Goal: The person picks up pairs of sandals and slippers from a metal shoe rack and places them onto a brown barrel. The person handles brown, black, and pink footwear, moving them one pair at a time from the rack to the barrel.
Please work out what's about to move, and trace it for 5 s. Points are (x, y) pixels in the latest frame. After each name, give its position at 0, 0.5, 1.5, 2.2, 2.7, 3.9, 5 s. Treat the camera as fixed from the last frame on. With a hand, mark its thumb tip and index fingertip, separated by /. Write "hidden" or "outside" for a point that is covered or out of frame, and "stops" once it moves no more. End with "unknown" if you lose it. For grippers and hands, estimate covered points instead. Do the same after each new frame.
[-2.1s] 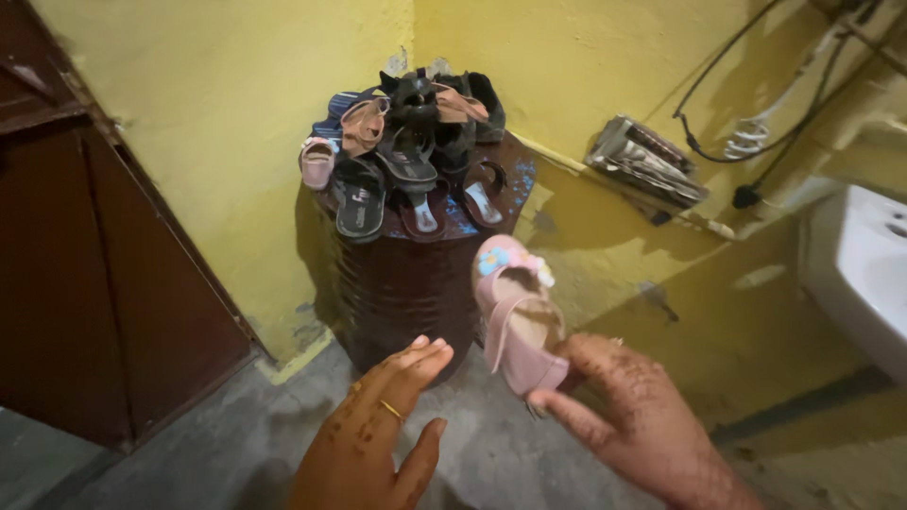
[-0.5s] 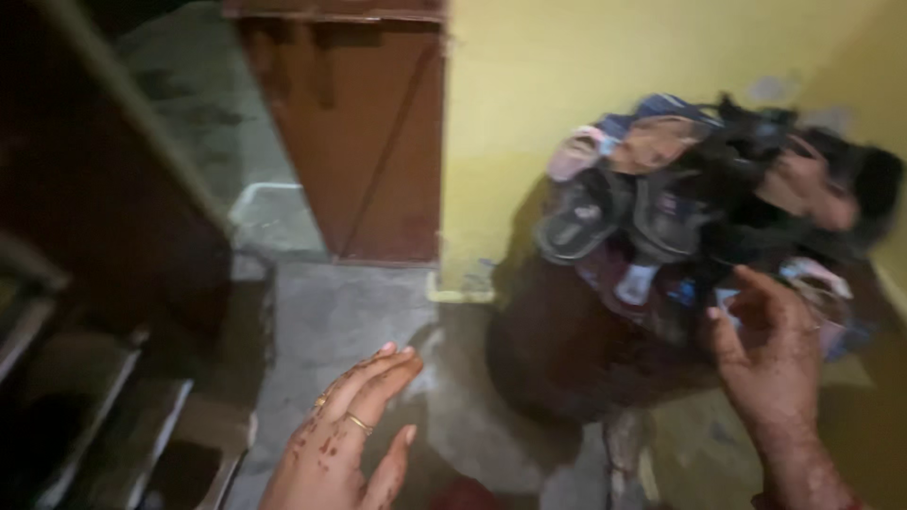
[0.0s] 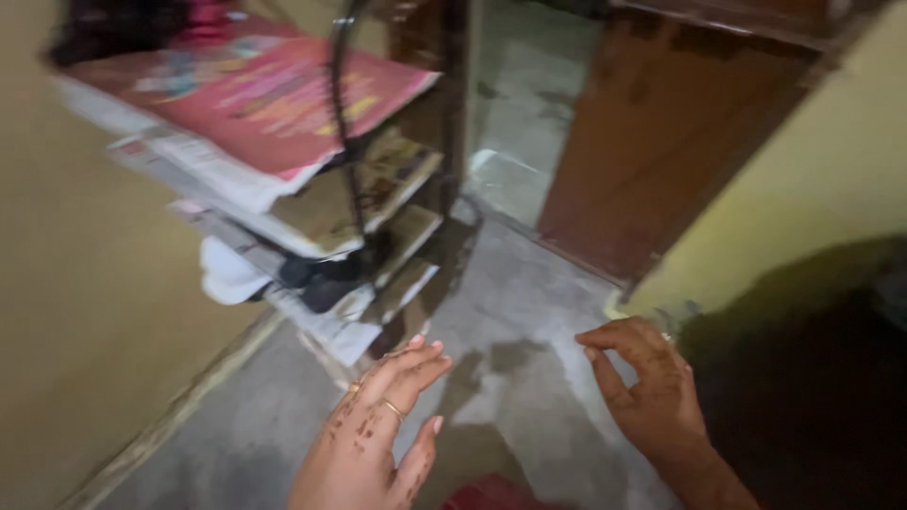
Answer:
left hand: (433, 423)/(443, 364) (146, 474)/(138, 411) (28, 234)/outside (14, 188)/outside (100, 201)/(97, 147) (98, 230)/(105, 184) (129, 234)/(135, 195)
right hand: (589, 352)/(585, 338) (319, 375)/(314, 359) (45, 207)/(4, 141) (35, 189)/outside (132, 215)/(128, 160) (112, 246)/(124, 187) (130, 247)/(142, 201)

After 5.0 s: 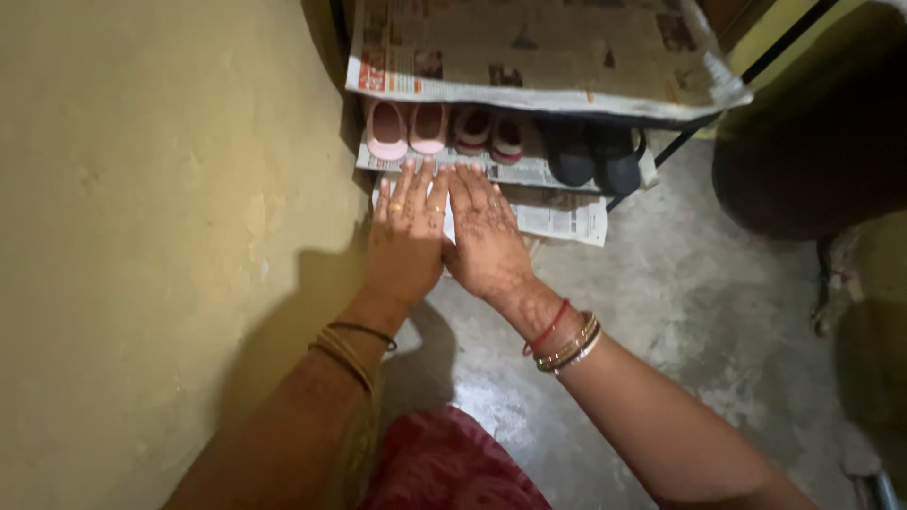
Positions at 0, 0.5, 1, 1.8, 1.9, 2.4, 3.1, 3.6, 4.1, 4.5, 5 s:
pink child's clog: (428, 127) (428, 127) (432, 117) (435, 103) (435, 105) (445, 165) (885, 235) outside outside outside outside
left hand: (440, 226)/(439, 170) (420, 185)/(421, 144) (412, 159)/(403, 131) (403, 148)/(403, 128) (405, 150)/(406, 124) (412, 200)/(405, 161) (783, 233)/(758, 203) outside outside outside outside
right hand: (447, 241)/(453, 173) (429, 200)/(438, 149) (418, 162)/(425, 127) (408, 133)/(421, 128) (399, 122)/(411, 81) (438, 220)/(437, 168) (755, 333)/(857, 262) outside outside outside outside

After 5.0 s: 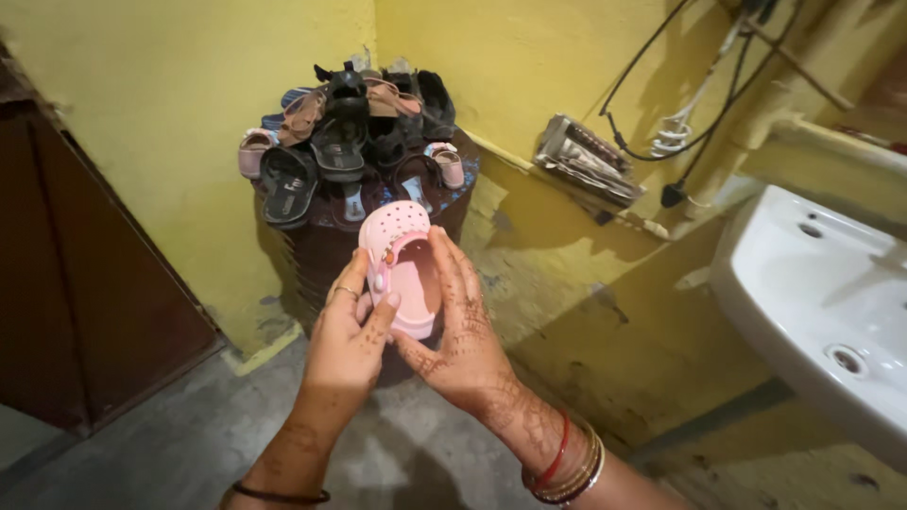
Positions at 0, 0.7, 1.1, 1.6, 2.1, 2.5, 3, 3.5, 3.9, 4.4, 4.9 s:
pink child's clog: (402, 268) (374, 156) (369, 145) (356, 130) (368, 109) hidden hidden hidden hidden hidden hidden
left hand: (393, 295)/(366, 249) (375, 178)/(352, 160) (361, 166)/(343, 157) (350, 166)/(320, 156) (304, 223)/(253, 199) (226, 500)/(89, 496) unknown
right hand: (391, 336)/(437, 228) (381, 209)/(399, 128) (371, 191)/(377, 125) (355, 194)/(370, 125) (321, 233)/(295, 158) (233, 496)/(124, 448) unknown

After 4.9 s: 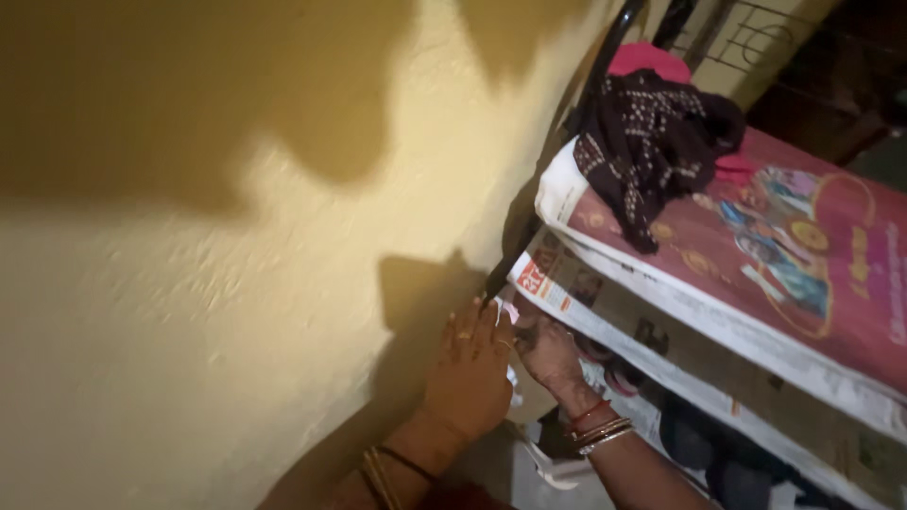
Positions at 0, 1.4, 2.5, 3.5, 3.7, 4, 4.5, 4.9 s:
pink child's clog: (513, 310) (526, 293) (528, 352) outside outside outside hidden hidden
left hand: (505, 370)/(504, 316) (505, 330)/(512, 300) (516, 392)/(520, 332) outside outside outside outside unknown
right hand: (517, 343)/(523, 319) (516, 312)/(527, 313) (522, 353)/(515, 347) outside outside outside unknown

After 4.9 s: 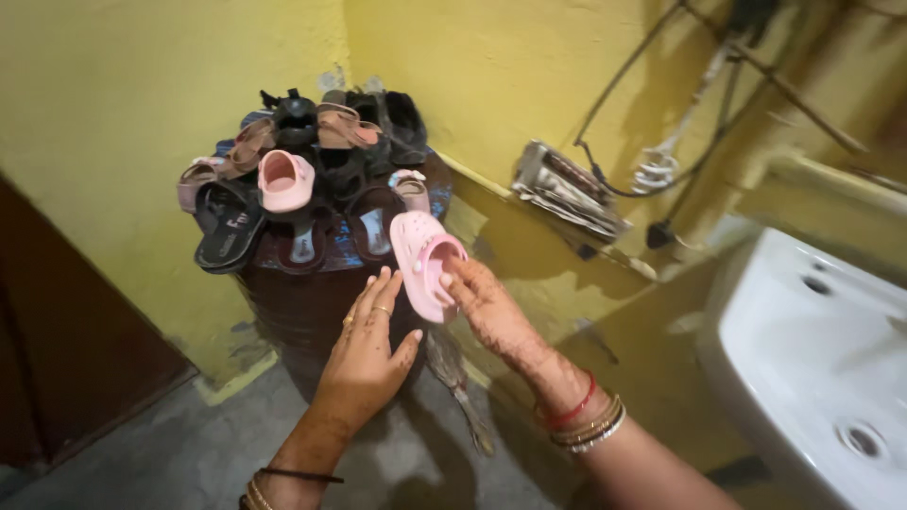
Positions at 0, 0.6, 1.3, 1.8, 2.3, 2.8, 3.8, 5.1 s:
pink child's clog: (427, 264) (420, 166) (401, 143) (401, 143) hidden hidden hidden hidden
left hand: (416, 340)/(393, 277) (392, 275)/(372, 223) (391, 281)/(367, 229) (324, 443)/(261, 391) outside unknown
right hand: (448, 281)/(447, 264) (421, 167)/(429, 182) (423, 208)/(416, 197) (313, 396)/(277, 374) outside unknown

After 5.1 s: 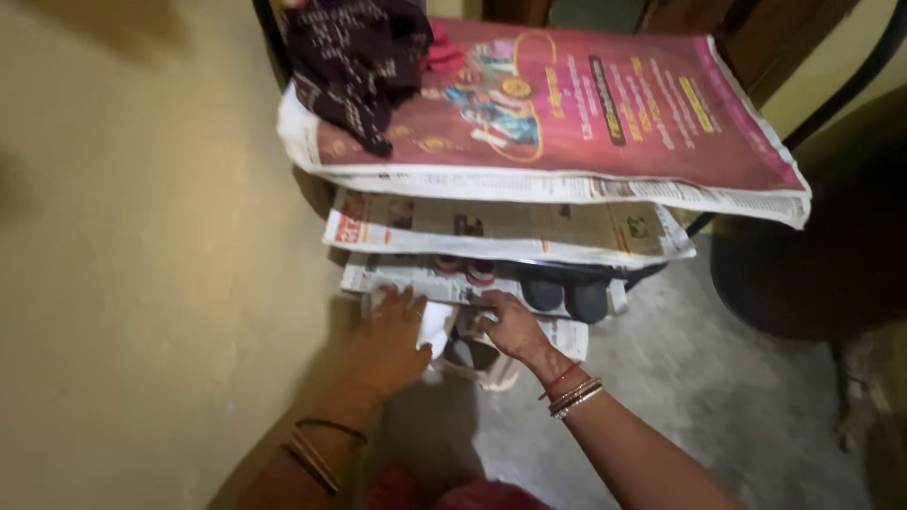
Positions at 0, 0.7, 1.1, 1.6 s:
left hand: (427, 345)/(420, 296) (421, 311)/(429, 278) (429, 303)/(436, 276) (435, 291)/(441, 272)
right hand: (479, 321)/(485, 295) (476, 297)/(486, 267) (474, 293)/(478, 267) (471, 283)/(469, 264)

